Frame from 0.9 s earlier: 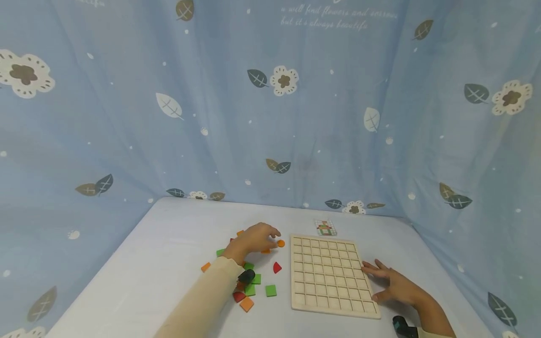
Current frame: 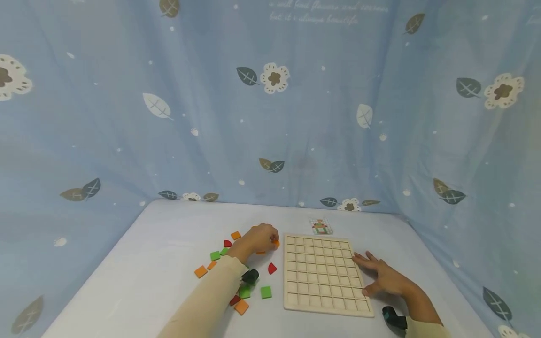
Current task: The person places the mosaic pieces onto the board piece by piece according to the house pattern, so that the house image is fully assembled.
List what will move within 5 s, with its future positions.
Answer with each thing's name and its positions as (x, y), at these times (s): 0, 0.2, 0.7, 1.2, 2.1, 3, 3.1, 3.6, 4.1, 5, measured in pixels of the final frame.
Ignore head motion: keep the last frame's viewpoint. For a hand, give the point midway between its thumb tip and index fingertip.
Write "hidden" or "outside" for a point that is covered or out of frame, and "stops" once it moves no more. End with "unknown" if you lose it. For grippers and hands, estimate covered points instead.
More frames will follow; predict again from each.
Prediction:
orange round mosaic piece: (276, 243) (278, 243) (293, 239) (309, 240) (319, 239) (325, 241) stops
left hand: (275, 247) (278, 245) (293, 245) (311, 245) (320, 244) (326, 246) (326, 246) (327, 246) (327, 247) (297, 232)

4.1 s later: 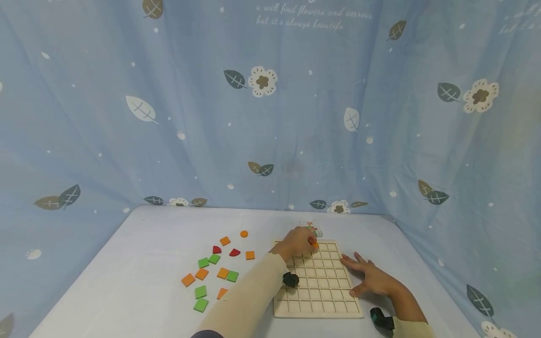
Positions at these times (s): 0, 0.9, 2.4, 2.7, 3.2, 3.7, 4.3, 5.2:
orange round mosaic piece: (244, 234) (244, 234) (244, 234) (243, 233) (251, 232) (265, 234) (285, 242) (299, 242)
left hand: (317, 250) (287, 236) (244, 238) (242, 237) (251, 236) (265, 238) (285, 245) (300, 247)

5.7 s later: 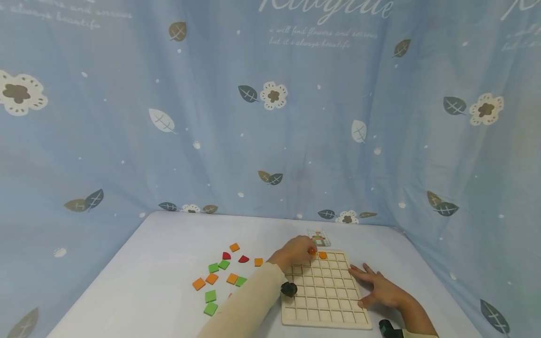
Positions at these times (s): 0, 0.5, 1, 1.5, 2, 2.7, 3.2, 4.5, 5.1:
left hand: (314, 257) (316, 257) (317, 259) (316, 259) (315, 256) (303, 253) (284, 253) (259, 264) (259, 266)

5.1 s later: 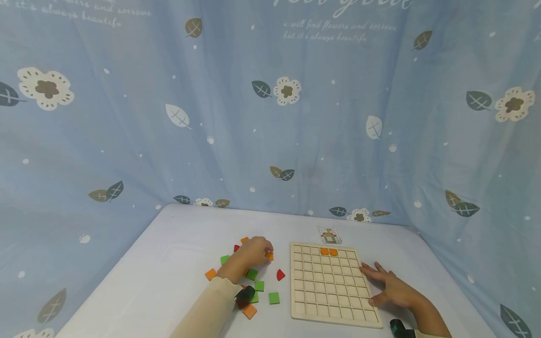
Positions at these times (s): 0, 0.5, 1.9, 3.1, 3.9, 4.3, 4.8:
orange square mosaic piece: (270, 255) (272, 254) (300, 254) (321, 256) (326, 256) stops
left hand: (269, 260) (272, 259) (301, 260) (324, 262) (329, 260) stops

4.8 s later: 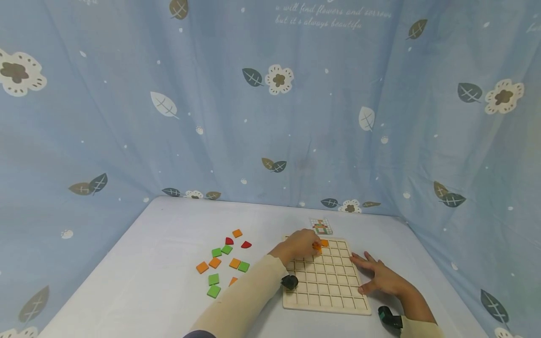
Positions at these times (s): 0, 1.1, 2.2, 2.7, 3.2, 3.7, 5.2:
red quarter-circle mosaic piece: (272, 267) (272, 267) (272, 267) (272, 267) (273, 264) (274, 261) (277, 256)
left hand: (320, 253) (317, 254) (291, 251) (275, 266) (271, 270) (272, 262) (274, 259)

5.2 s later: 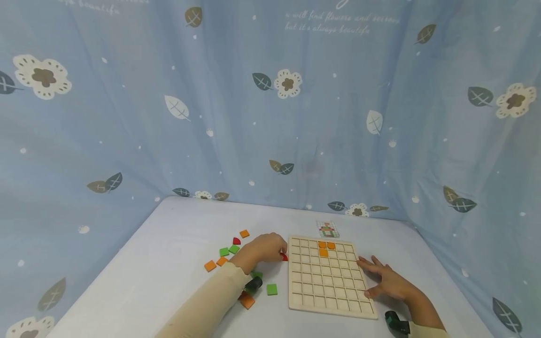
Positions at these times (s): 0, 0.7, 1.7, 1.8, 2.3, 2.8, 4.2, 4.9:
red quarter-circle mosaic piece: (284, 257) (285, 253) (315, 254) (318, 254) (330, 255) (334, 259) stops
left hand: (281, 260) (282, 257) (315, 259) (317, 259) (330, 259) (335, 264) stops

